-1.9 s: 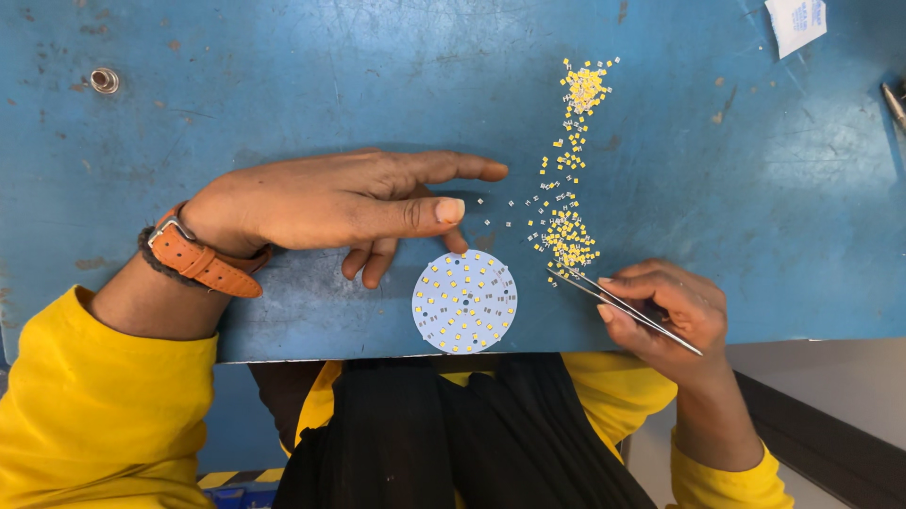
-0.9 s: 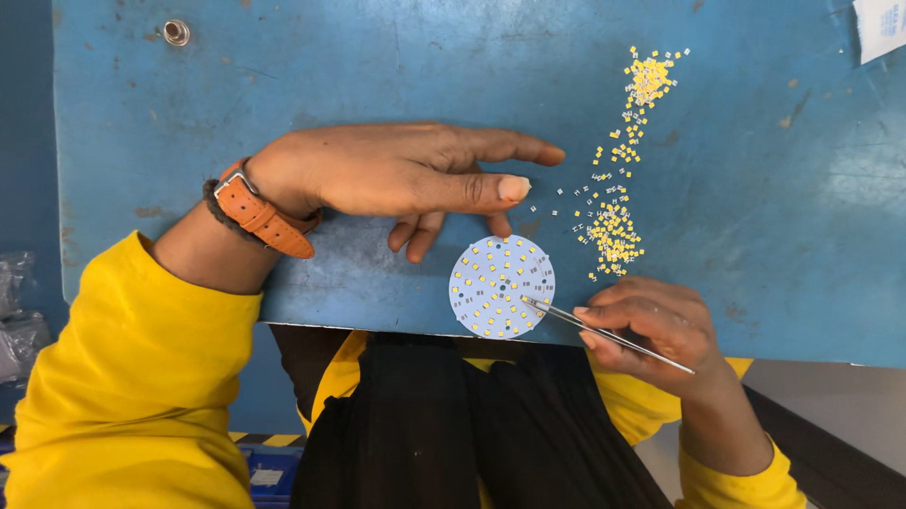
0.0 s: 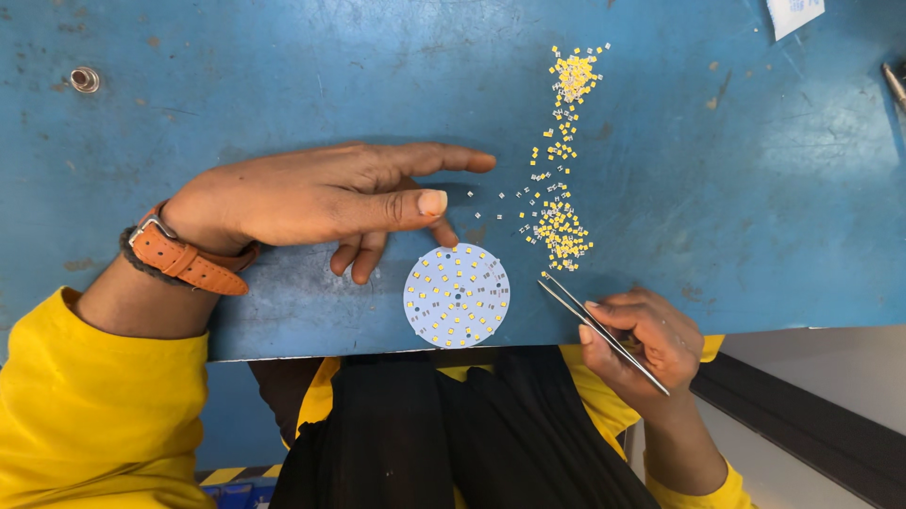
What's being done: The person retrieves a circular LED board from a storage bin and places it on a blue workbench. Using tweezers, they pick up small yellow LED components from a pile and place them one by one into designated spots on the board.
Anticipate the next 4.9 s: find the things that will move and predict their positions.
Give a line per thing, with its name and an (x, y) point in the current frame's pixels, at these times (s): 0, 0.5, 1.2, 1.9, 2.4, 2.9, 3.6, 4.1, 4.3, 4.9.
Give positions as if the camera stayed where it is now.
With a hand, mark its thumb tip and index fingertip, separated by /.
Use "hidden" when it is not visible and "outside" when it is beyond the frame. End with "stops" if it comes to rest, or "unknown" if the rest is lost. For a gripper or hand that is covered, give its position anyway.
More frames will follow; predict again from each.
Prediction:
metal tweezers: (606, 335) (605, 336) (578, 343) (625, 327) (593, 322) (599, 343) (591, 306) (592, 306) (595, 318) (503, 346)
round white LED board: (457, 296) (457, 296) (457, 296) (456, 300) (434, 272) (444, 287) stops
tiny yellow LED chip: (545, 274) (539, 279) (495, 307) hidden hidden hidden hidden hidden hidden hidden
tiny yellow LED chip: hidden hidden hidden hidden hidden hidden (533, 239) (533, 240) (531, 251) (453, 279)
left hand: (443, 206)/(495, 155) (445, 205)/(491, 155) (451, 205)/(495, 154) (293, 257)/(337, 178) (414, 117)/(422, 91) (432, 152)/(477, 136) (434, 168)/(482, 137) (435, 171)/(483, 137) (438, 175)/(485, 136) (450, 175)/(492, 137)
right hand: (582, 324)/(601, 308) (582, 325)/(599, 308) (550, 343)/(557, 321) (625, 324)/(613, 324) (593, 316)/(578, 303) (575, 326)/(586, 311) (570, 291)/(582, 276) (570, 292)/(583, 279) (566, 301)/(576, 289) (484, 325)/(496, 313)

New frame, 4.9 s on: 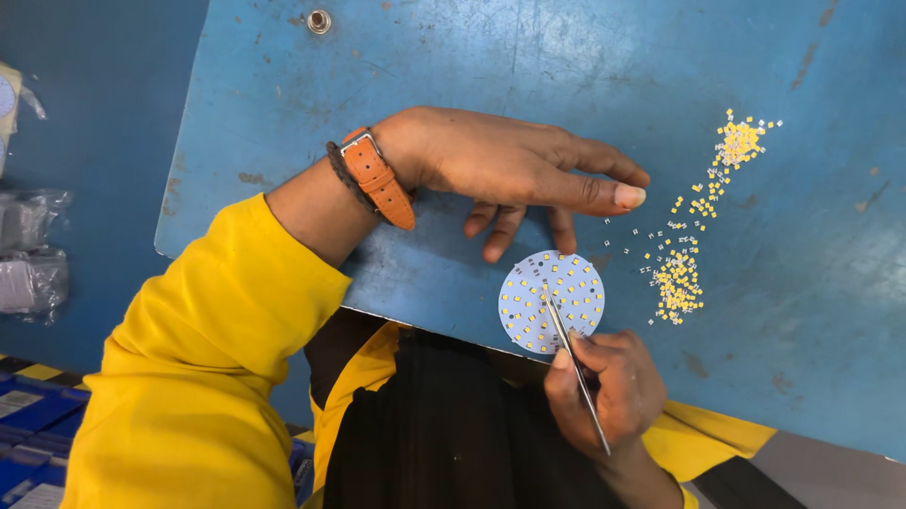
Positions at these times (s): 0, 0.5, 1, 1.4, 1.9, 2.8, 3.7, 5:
metal tweezers: (579, 376) (575, 371) (664, 344) (662, 340) (584, 354) (692, 328) (602, 344) (711, 312)
tiny yellow LED chip: hidden hidden (659, 254) (659, 254) (545, 275) hidden hidden hidden
tiny yellow LED chip: hidden hidden hidden hidden hidden (657, 244) (557, 267) hidden
left hand: (641, 203)/(645, 177) (637, 205)/(646, 176) (618, 203)/(633, 179) (616, 204)/(633, 178) (625, 205)/(638, 175) (608, 208)/(622, 180) (620, 210)/(631, 177) (604, 209)/(617, 180)
right hand: (564, 350)/(581, 343) (563, 348)/(585, 342) (646, 321)/(665, 318) (642, 318)/(662, 312) (568, 338)/(583, 330) (679, 302)/(692, 301) (588, 322)/(605, 319) (696, 290)/(714, 288)

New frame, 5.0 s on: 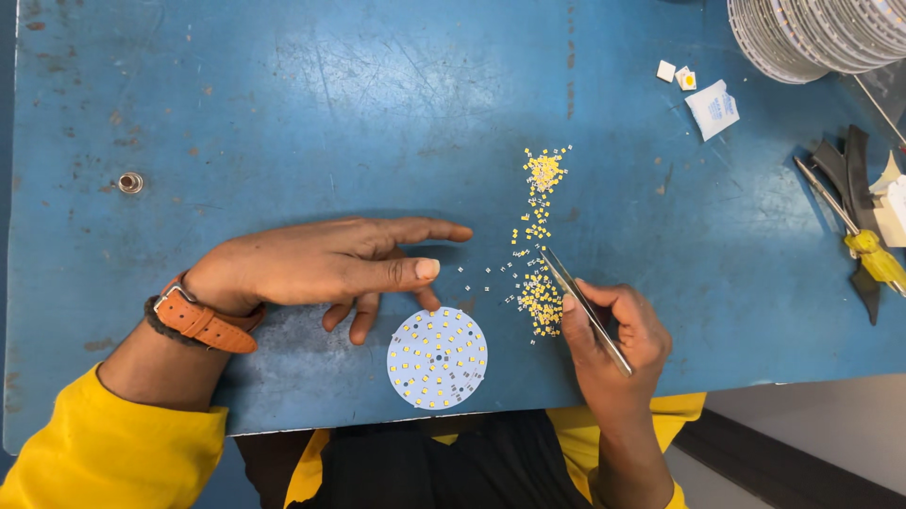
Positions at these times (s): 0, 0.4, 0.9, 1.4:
metal tweezers: (587, 311) (589, 314) (524, 439) (521, 441)
tiny yellow LED chip: (541, 249) (543, 254) (470, 371) (467, 373)
right hand: (569, 296)/(584, 289) (571, 299)/(583, 291) (506, 415)/(517, 410) (509, 418)/(524, 409)

